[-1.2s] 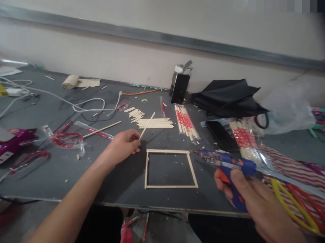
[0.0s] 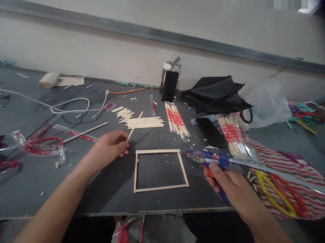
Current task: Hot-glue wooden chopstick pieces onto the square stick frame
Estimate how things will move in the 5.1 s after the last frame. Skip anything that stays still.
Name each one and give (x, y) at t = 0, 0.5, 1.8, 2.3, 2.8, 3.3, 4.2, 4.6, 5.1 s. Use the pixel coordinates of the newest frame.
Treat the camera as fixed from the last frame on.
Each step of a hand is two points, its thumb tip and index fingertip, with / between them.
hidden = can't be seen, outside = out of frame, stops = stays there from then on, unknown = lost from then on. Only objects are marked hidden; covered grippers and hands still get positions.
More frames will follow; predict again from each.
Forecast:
blue hot glue gun: (211, 161) (212, 161) (213, 161) (212, 161) (223, 163) (262, 163) (214, 167) (231, 180) (231, 180)
wooden chopstick piece: (135, 126) (135, 126) (135, 126) (135, 126) (137, 125) (144, 123) (165, 155) (170, 156) (158, 154)
left hand: (131, 144)/(129, 143) (131, 144)/(129, 143) (131, 144)/(129, 142) (130, 144)/(129, 143) (132, 143)/(130, 142) (133, 142)/(134, 140) (146, 157)/(151, 161) (150, 157)/(154, 160) (127, 156)/(133, 157)
right hand: (208, 163)/(204, 178) (208, 164)/(205, 179) (209, 163)/(209, 179) (208, 164)/(210, 180) (218, 163)/(211, 176) (248, 168)/(228, 163) (210, 169)/(211, 159) (199, 160)/(191, 152) (186, 153)/(182, 155)

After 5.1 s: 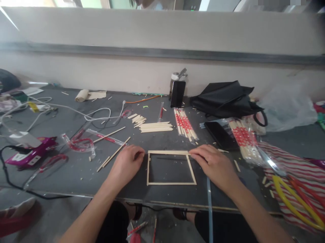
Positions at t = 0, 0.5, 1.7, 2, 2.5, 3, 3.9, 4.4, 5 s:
right hand: (193, 153)/(190, 155) (187, 153)/(185, 154) (195, 154)/(188, 148) (195, 155)/(188, 148) (197, 154)/(191, 148) (198, 158)/(190, 154) (197, 158)/(189, 154) stops

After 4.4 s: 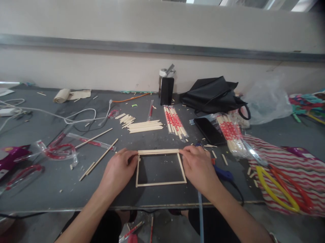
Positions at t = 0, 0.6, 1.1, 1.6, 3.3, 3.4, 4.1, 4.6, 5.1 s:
wooden chopstick piece: (159, 153) (159, 153) (159, 153) (159, 153) (158, 157) (159, 156) (166, 151) (162, 149) (168, 173)
square wooden stick frame: (160, 167) (160, 167) (160, 167) (160, 167) (160, 167) (161, 167) (161, 168) (163, 173) (192, 176)
right hand: (185, 156)/(178, 153) (185, 156)/(178, 153) (185, 156)/(179, 152) (184, 155)/(178, 153) (191, 153)/(185, 150) (195, 151)/(189, 147) (181, 164)/(190, 169) (186, 157)/(189, 163) (200, 148)/(210, 139)

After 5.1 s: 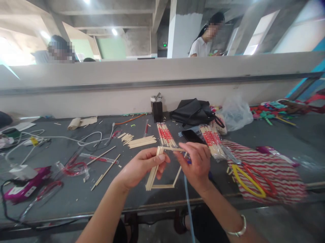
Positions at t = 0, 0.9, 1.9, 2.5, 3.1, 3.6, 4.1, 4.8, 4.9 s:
square wooden stick frame: (167, 167) (147, 146) (143, 156) (139, 159) (129, 156) (121, 154) (130, 156) (134, 157) (136, 157)
scissors with red and yellow handles: (244, 173) (244, 173) (244, 173) (244, 173) (241, 170) (237, 168) (229, 164) (176, 167) (177, 167)
left hand: (166, 157)/(169, 162) (150, 145)/(160, 138) (161, 150)/(167, 143) (160, 147)/(166, 149) (134, 133)/(141, 135) (127, 131)/(136, 134) (158, 152)/(164, 153) (159, 164)/(164, 168) (161, 166)/(167, 169)
right hand: (176, 152)/(180, 145) (178, 157)/(175, 153) (161, 170)/(159, 169) (165, 169)/(163, 166) (241, 169)/(243, 167) unknown

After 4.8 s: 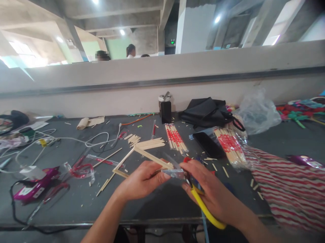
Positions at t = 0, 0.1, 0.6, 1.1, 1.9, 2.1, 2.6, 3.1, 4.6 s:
square wooden stick frame: (141, 166) (143, 166) (150, 173) (150, 174) (149, 173) (149, 172) (146, 172) (149, 173) (148, 175)
scissors with red and yellow handles: (190, 179) (193, 179) (198, 183) stops
left hand: (170, 176)/(176, 180) (172, 178)/(180, 182) (174, 185)/(180, 188) (175, 187)/(179, 189) (173, 187)/(175, 191) (174, 185)/(173, 190) (174, 185)/(173, 188) (177, 187)/(179, 189) (178, 187)/(175, 193)
right hand: (188, 184)/(177, 168) (191, 186)/(179, 168) (198, 190)/(181, 172) (197, 192)/(181, 172) (200, 191)/(183, 174) (200, 190)/(183, 173) (193, 187)/(182, 172) (192, 188)/(179, 171) (191, 187)/(179, 170)

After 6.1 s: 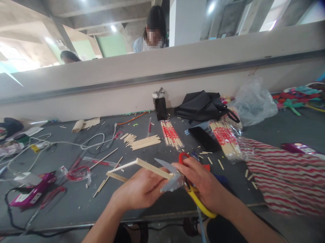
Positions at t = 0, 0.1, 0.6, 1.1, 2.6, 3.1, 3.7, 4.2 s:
square wooden stick frame: (140, 174) (140, 174) (139, 174) (139, 175) (139, 176) (142, 177) (129, 169) (128, 170)
scissors with red and yellow handles: (185, 180) (185, 180) (189, 179) (186, 180) (189, 180) (189, 179) (195, 170) (185, 179)
left hand: (169, 183)/(169, 190) (169, 184)/(168, 192) (169, 184)/(170, 189) (168, 187)/(168, 193) (170, 187)/(170, 194) (172, 186)/(165, 194) (149, 159)/(158, 167) (158, 170)/(160, 181)
right hand: (187, 184)/(173, 167) (187, 183)/(173, 167) (191, 181)/(177, 168) (189, 180)/(175, 169) (192, 180)/(175, 169) (189, 177)/(177, 166) (186, 166)/(181, 157) (183, 178)/(170, 165)

